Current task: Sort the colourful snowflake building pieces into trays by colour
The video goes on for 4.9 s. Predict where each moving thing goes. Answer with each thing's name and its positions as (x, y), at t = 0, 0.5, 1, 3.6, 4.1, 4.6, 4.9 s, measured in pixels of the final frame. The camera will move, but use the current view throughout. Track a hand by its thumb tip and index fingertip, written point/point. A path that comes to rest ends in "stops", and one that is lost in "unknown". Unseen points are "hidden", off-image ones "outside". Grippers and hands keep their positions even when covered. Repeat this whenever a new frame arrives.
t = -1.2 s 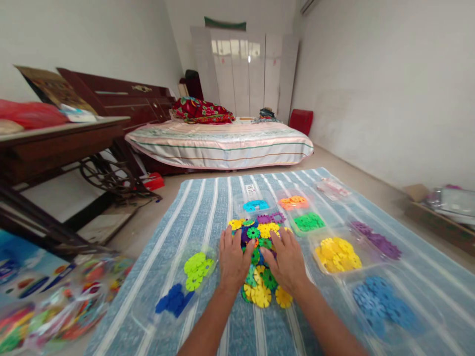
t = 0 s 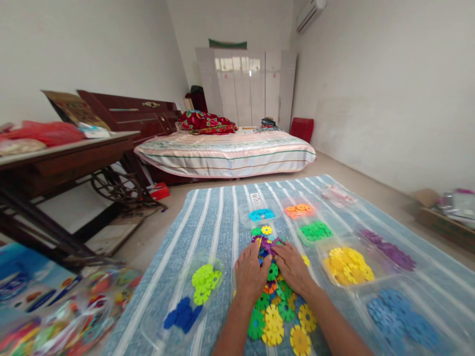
pile of mixed-colour snowflake pieces: (272, 292) (277, 299) (279, 298) (290, 298) (292, 301) (293, 307) (287, 310)
left hand: (266, 256)/(259, 242) (271, 278)/(259, 258) (268, 284)/(254, 268) (286, 248)/(276, 241) unknown
right hand: (277, 255)/(269, 249) (286, 275)/(280, 260) (281, 277)/(279, 264) (294, 255)/(297, 272) (295, 258)/(298, 274) (296, 265)/(294, 276) (297, 273)/(290, 280)

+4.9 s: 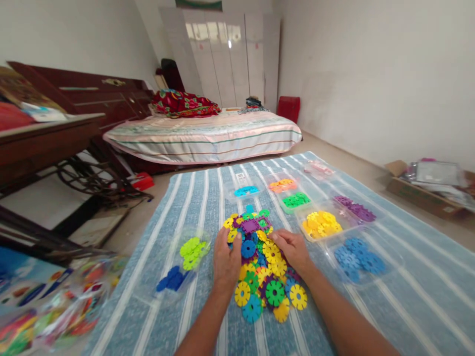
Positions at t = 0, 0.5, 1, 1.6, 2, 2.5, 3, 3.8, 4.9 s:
pile of mixed-colour snowflake pieces: (260, 261) (246, 266) (242, 264) stops
blue snowflake piece: (249, 248) (249, 248) (247, 253) (248, 252) (271, 250) (325, 265) hidden hidden hidden
blue snowflake piece: hidden hidden hidden hidden (244, 256) (244, 256) (244, 257) (244, 258) (328, 262)
left hand: (237, 236)/(231, 230) (239, 241)/(233, 233) (235, 242)/(235, 235) (237, 243)/(237, 237) (237, 243)/(237, 237) (234, 246)/(238, 238) (231, 244)/(235, 237) (234, 242)/(237, 237) (240, 245)/(240, 238)
right hand: (273, 236)/(269, 243) (268, 244)/(263, 249) (250, 259)/(247, 249) (250, 258)/(248, 254) (269, 247)/(262, 248) (313, 262)/(313, 254) (240, 262)/(239, 252) (250, 263)/(242, 261) (318, 257)/(316, 249)

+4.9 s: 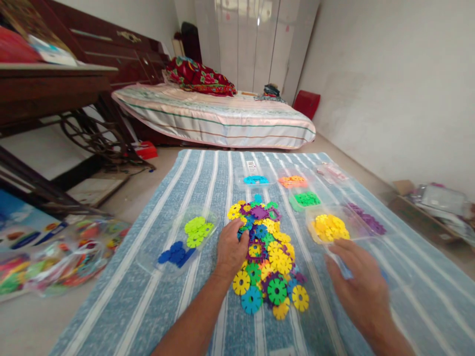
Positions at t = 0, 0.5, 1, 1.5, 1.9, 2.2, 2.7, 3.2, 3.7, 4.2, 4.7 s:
purple snowflake piece: hidden (252, 245) (301, 227) (366, 216) hidden hidden hidden hidden hidden hidden hidden
purple snowflake piece: (259, 212) (259, 212) (259, 212) (259, 212) (259, 212) (255, 212) (288, 207) (363, 215) hidden hidden hidden
yellow snowflake piece: hidden hidden hidden hidden hidden hidden (240, 227) (239, 226) (237, 227) (256, 229) (325, 227)
left hand: (244, 231)/(245, 224) (243, 228)/(241, 222) (243, 229)/(242, 223) (242, 232)/(243, 225) (242, 232)/(242, 225) (241, 232)/(242, 225) (240, 231)/(243, 226) (240, 228)/(241, 225) (240, 227)/(240, 224) (252, 233)/(255, 230) (242, 229)/(243, 224)
right hand: (329, 258)/(328, 250) (248, 256)/(250, 249) (301, 236)/(300, 234) (358, 212)/(365, 213) (266, 223)/(265, 220) (257, 218)/(258, 219) (290, 216)/(287, 218) (366, 211)/(367, 216) (269, 238)/(265, 240) (260, 231)/(253, 238) (316, 220)/(312, 220)

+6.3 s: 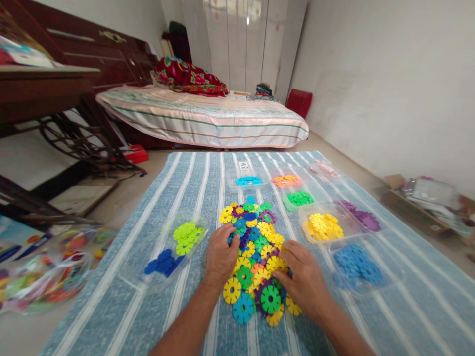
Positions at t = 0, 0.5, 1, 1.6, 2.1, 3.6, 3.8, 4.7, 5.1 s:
yellow snowflake piece: (276, 265) (279, 264) (321, 232) hidden hidden hidden hidden hidden hidden
purple snowflake piece: hidden hidden hidden (275, 246) (312, 219) hidden hidden hidden hidden
yellow snowflake piece: hidden hidden hidden hidden (268, 253) (310, 228) hidden hidden hidden
yellow snowflake piece: hidden hidden hidden hidden hidden (269, 254) (269, 254) (315, 226) hidden
right hand: (279, 270)/(275, 256) (286, 262)/(282, 262) (315, 233)/(316, 231) (275, 251)/(274, 252) (321, 217)/(321, 222) (305, 232)/(305, 217) (297, 240)/(295, 233) (310, 226)/(309, 214) (285, 257)/(282, 253)

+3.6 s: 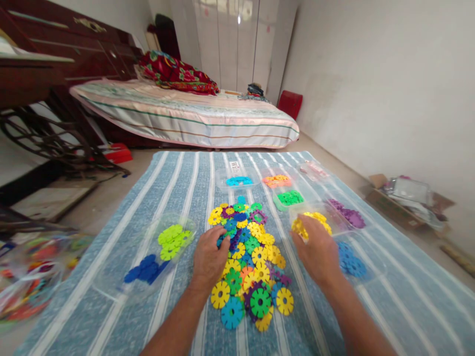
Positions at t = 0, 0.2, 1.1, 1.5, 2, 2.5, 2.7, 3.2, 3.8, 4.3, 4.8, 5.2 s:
yellow snowflake piece: (260, 256) (260, 256) (304, 226) hidden hidden hidden hidden hidden hidden hidden hidden hidden
yellow snowflake piece: hidden (274, 254) (274, 254) (275, 254) (276, 253) (278, 255) (278, 254) (285, 259) hidden hidden hidden hidden
yellow snowflake piece: hidden hidden hidden hidden hidden hidden hidden hidden (273, 254) (275, 254) (289, 237) hidden
right hand: (294, 232)/(295, 217) (287, 241)/(285, 233) (300, 227)/(299, 214) (276, 259)/(273, 254) (276, 259)/(274, 256) (286, 264)/(274, 254) (287, 264)/(275, 252) (283, 263)/(285, 268) (288, 246)/(285, 245) (275, 260)/(274, 255) (292, 241)/(289, 229) (275, 255)/(271, 247)

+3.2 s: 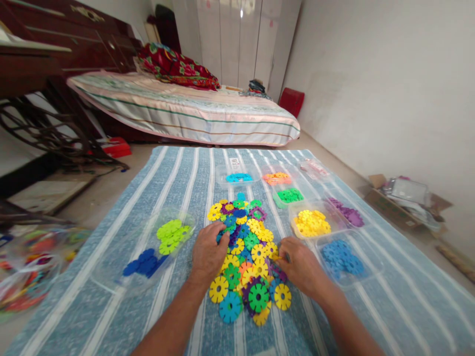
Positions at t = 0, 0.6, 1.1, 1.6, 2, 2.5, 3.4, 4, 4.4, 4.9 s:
yellow snowflake piece: hidden (271, 250) (273, 250) (287, 234) hidden hidden hidden hidden hidden hidden
yellow snowflake piece: hidden hidden hidden hidden hidden hidden (278, 233) (291, 226) (301, 221) hidden
right hand: (281, 260)/(283, 264) (287, 243)/(284, 242) (273, 256)/(272, 252) (291, 238)/(288, 226) (274, 251)/(270, 243) (266, 255)/(264, 259) (258, 258)/(252, 261) (278, 241)/(272, 243) (300, 220)/(295, 213) (265, 226)/(262, 233)

